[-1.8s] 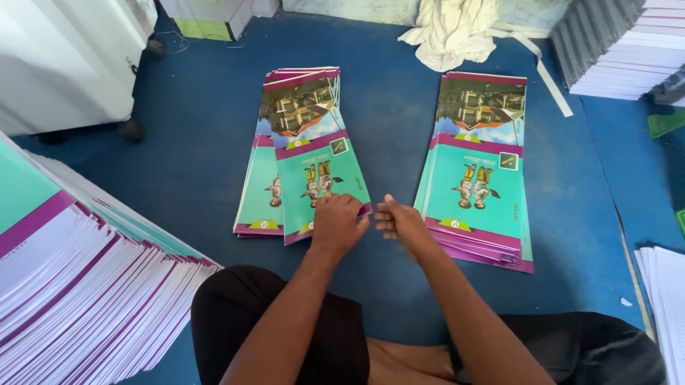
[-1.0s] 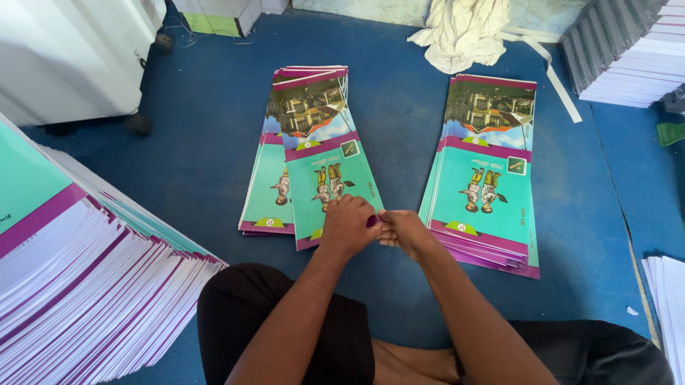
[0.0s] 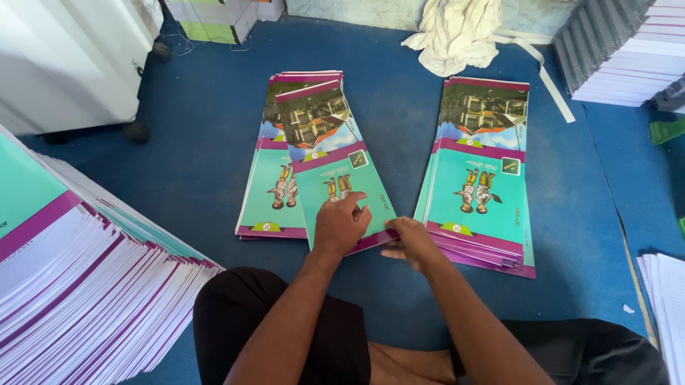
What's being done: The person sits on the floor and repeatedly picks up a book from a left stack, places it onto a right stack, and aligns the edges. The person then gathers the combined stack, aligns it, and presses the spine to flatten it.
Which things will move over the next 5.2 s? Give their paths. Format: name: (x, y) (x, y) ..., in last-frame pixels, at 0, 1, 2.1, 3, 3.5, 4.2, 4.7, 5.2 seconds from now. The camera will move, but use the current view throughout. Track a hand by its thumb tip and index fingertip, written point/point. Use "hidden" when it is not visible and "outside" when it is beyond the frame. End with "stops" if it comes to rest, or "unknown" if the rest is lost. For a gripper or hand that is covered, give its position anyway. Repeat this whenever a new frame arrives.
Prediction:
teal and purple book cover: (330, 166) (402, 134) (495, 158) (488, 159) stops
teal and purple book cover: (274, 157) (274, 157) (274, 157) (316, 159) (327, 155) (317, 154) (315, 155) (319, 162)
left hand: (368, 209)/(365, 196) (364, 206)/(363, 197) (356, 220)/(350, 207) (329, 239)/(326, 226) (354, 224)/(347, 221) (358, 218)/(352, 218) (368, 219)/(363, 221) (374, 229)/(367, 229)
right hand: (390, 222)/(386, 227) (437, 214)/(444, 199) (512, 232)/(518, 223) (516, 234)/(530, 229) (511, 234)/(522, 225) (435, 221)/(433, 209) (371, 196)/(358, 215) (376, 216)/(364, 212)

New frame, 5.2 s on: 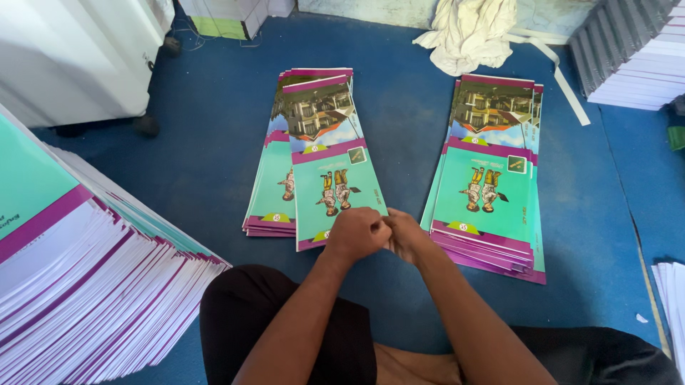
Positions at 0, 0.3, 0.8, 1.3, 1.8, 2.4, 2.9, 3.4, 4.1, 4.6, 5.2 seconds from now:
teal and purple book cover: (330, 159) (337, 155) (385, 124) (452, 132) (488, 153) (489, 161) stops
teal and purple book cover: (275, 158) (275, 158) (275, 158) (275, 158) (275, 158) (275, 158) (275, 158) (275, 158) (275, 158) (321, 148) (322, 151)
left hand: (382, 227)/(374, 228) (374, 214)/(365, 221) (369, 206)/(370, 201) (372, 210)/(370, 209) (376, 216)/(373, 206) (362, 228)/(356, 208) (339, 247)/(329, 216) (339, 260)/(322, 221) (334, 236)/(329, 224) (332, 239)/(331, 225) (335, 237)/(333, 229)
right hand: (383, 215)/(372, 210) (391, 217)/(386, 205) (432, 208)/(435, 196) (487, 219)/(490, 206) (522, 233)/(523, 220) (527, 241)/(531, 237) (534, 243)/(541, 236) (538, 244)/(541, 236) (533, 244)/(536, 234) stops

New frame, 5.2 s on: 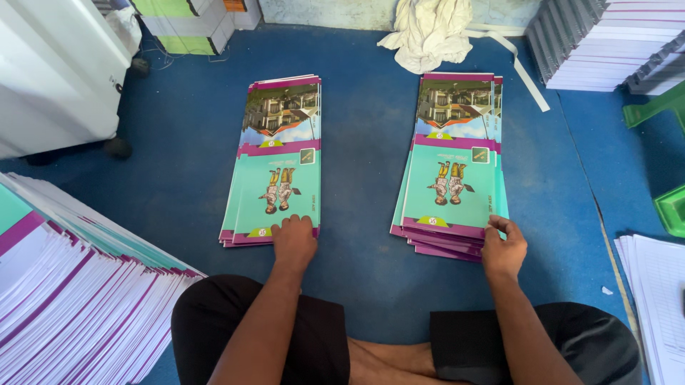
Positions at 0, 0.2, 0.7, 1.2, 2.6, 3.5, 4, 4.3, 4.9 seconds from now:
teal and purple book cover: (279, 154) (282, 151) (293, 153) (290, 159) (339, 146) (384, 158) (391, 144) (416, 123) (451, 146)
left hand: (307, 237)/(305, 229) (316, 231)/(311, 225) (334, 219)/(329, 216) (339, 224)/(334, 219) (334, 216)/(331, 216) (333, 218)/(332, 218) stops
right hand: (490, 226)/(492, 218) (489, 226)/(491, 218) (464, 218)/(464, 206) (370, 200)/(369, 202) (390, 214)/(394, 202) (429, 216)/(429, 213) (439, 213)/(446, 197) (457, 203)/(468, 189) (483, 217)/(492, 207)

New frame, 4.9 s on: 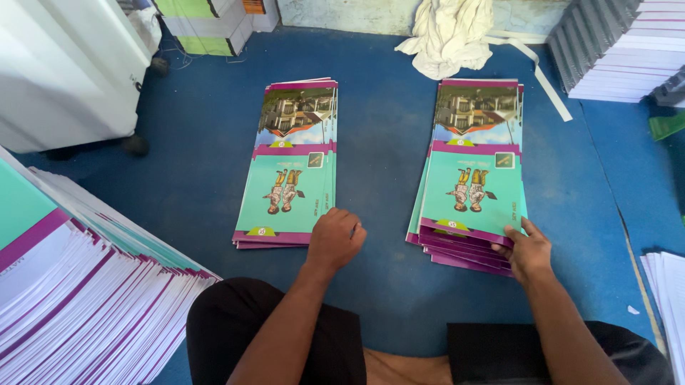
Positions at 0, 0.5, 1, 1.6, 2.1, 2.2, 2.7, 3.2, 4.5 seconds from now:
teal and purple book cover: (289, 155) (289, 155) (289, 155) (297, 158) (300, 156) (298, 156) (288, 156) (276, 160) (290, 170)
left hand: (357, 226)/(354, 228) (335, 230)/(326, 210) (324, 248)/(305, 225) (314, 238)/(317, 238) (333, 226)/(325, 225) (332, 224)/(325, 225) (342, 216)/(336, 215) (351, 215)/(345, 216) (361, 232)/(354, 231)
right hand: (510, 229)/(519, 219) (514, 226)/(526, 222) (523, 233)/(531, 226) (519, 231)/(523, 220) (509, 230)/(513, 219) (505, 230)/(509, 218) (476, 224)/(479, 210) (401, 203)/(398, 204) (362, 215)/(352, 218)

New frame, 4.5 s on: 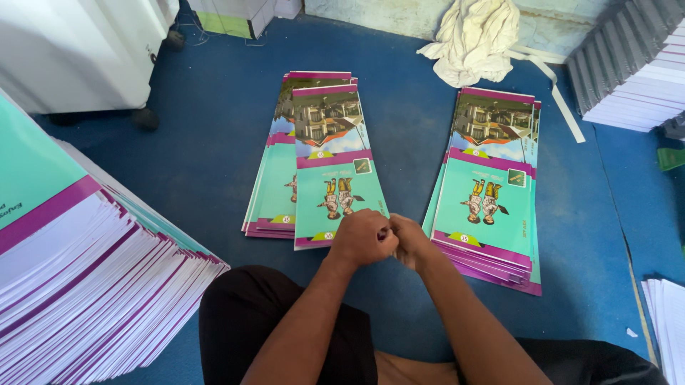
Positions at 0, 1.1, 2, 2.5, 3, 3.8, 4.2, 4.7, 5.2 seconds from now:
teal and purple book cover: (334, 166) (415, 140) (500, 161) (495, 169) stops
teal and purple book cover: (280, 155) (280, 155) (280, 155) (280, 155) (280, 155) (280, 155) (280, 155) (382, 152) (392, 154)
left hand: (389, 236)/(381, 235) (379, 216)/(373, 219) (383, 225)/(379, 226) (352, 243)/(345, 225) (356, 243)/(331, 223) (356, 242)/(341, 227) (356, 239)/(341, 228) (356, 223)/(342, 223) (361, 222)/(351, 219)
right hand: (387, 219)/(375, 220) (459, 223)/(466, 205) (529, 246)/(539, 234) (530, 245)/(534, 237) (533, 249)/(550, 245) (539, 255)/(550, 246) (543, 259)/(552, 247) stops

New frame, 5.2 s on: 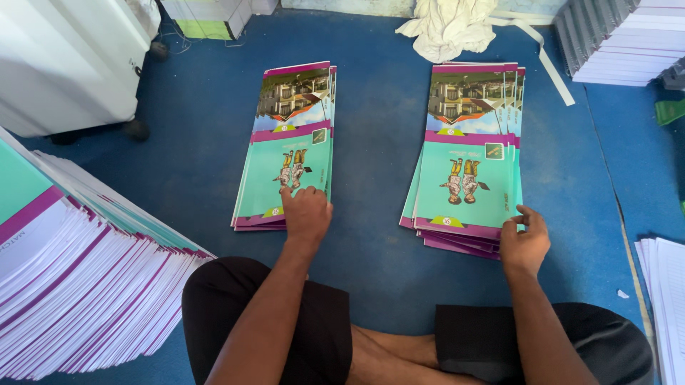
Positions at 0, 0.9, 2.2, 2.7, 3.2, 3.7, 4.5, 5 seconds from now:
teal and purple book cover: (291, 136) (304, 143) (304, 147) (310, 146) (349, 117) (406, 110) (469, 124) (471, 136)
left hand: (330, 204)/(320, 202) (351, 205)/(341, 206) (359, 211)/(354, 208) (353, 200)/(348, 203) (354, 201)/(348, 203) (354, 200)/(350, 202) (354, 207)/(352, 207) (337, 206)/(332, 199)
right hand: (512, 223)/(521, 209) (435, 206)/(435, 197) (362, 189)/(348, 199) (366, 206)/(360, 196) (398, 195)/(406, 181) (448, 194)/(456, 179) (500, 208)/(509, 197) (499, 216)/(513, 209)

